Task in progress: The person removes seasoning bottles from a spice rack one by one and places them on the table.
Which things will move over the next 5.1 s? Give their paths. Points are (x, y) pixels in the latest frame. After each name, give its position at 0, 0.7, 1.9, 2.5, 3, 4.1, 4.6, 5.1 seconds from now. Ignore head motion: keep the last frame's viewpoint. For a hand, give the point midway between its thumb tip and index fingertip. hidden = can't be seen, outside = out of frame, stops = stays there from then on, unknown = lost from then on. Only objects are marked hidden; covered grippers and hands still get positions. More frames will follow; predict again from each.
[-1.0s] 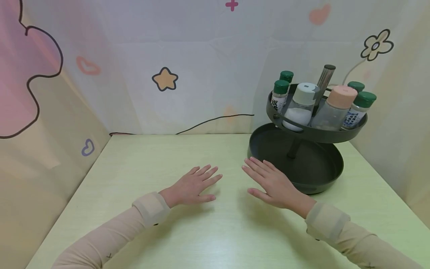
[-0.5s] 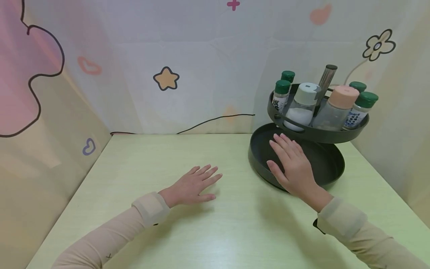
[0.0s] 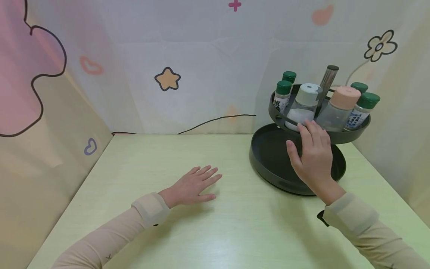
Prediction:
green-capped shaker with pale label: (287, 84) (287, 84) (287, 84) (287, 84) (287, 84) (287, 84) (288, 100) (290, 100)
right hand: (290, 133) (304, 130) (338, 125) (345, 124) (350, 125) (354, 130) stops

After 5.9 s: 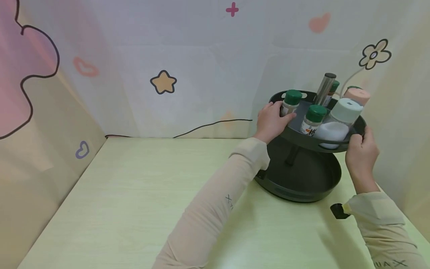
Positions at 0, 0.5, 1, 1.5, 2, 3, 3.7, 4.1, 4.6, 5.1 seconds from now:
green-capped shaker with pale label: (289, 106) (292, 98) (287, 94) (279, 94) (272, 100) (254, 114) (242, 125) (236, 132) (224, 141) (212, 149)
left hand: (286, 111) (291, 104) (287, 99) (279, 98) (271, 104) (254, 117) (245, 127) (239, 134) (228, 142) (216, 149)

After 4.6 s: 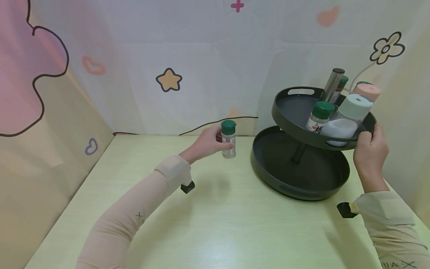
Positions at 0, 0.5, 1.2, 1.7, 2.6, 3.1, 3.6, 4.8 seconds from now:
green-capped shaker with pale label: (228, 139) (217, 147) (202, 155) (193, 161) (182, 165) stops
left hand: (232, 140) (221, 147) (208, 154) (200, 159) (189, 161) (188, 161) (187, 160) (198, 145)

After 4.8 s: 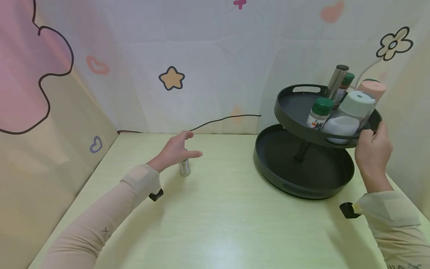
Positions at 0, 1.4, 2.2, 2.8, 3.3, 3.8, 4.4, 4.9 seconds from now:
green-capped shaker with black-lettered label: (318, 115) (318, 115) (318, 115) (310, 112) (310, 109) (310, 98) (302, 96) (295, 100)
left hand: (200, 143) (272, 128) (301, 115) (308, 120) (309, 115) (311, 100) (304, 101) (297, 104)

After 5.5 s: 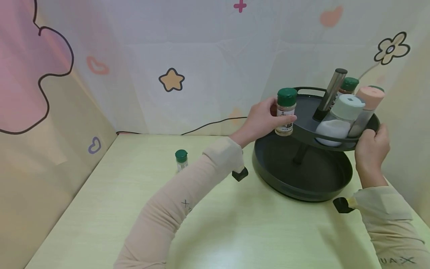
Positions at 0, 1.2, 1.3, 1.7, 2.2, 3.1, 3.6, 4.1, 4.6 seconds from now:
green-capped shaker with black-lettered label: (286, 111) (258, 137) (256, 139) (249, 147) (240, 153) (211, 163) (205, 164) (201, 163) (195, 163)
left hand: (287, 115) (262, 138) (260, 139) (253, 147) (244, 152) (215, 162) (210, 162) (206, 161) (199, 161)

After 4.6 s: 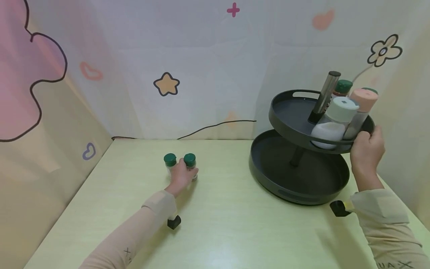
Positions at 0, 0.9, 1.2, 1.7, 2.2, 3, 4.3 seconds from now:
left hand: (196, 164) (191, 166) (189, 168) (190, 169) (191, 172) (207, 172) (215, 170)
right hand: (358, 133) (357, 132) (361, 128) (366, 128) (359, 128) stops

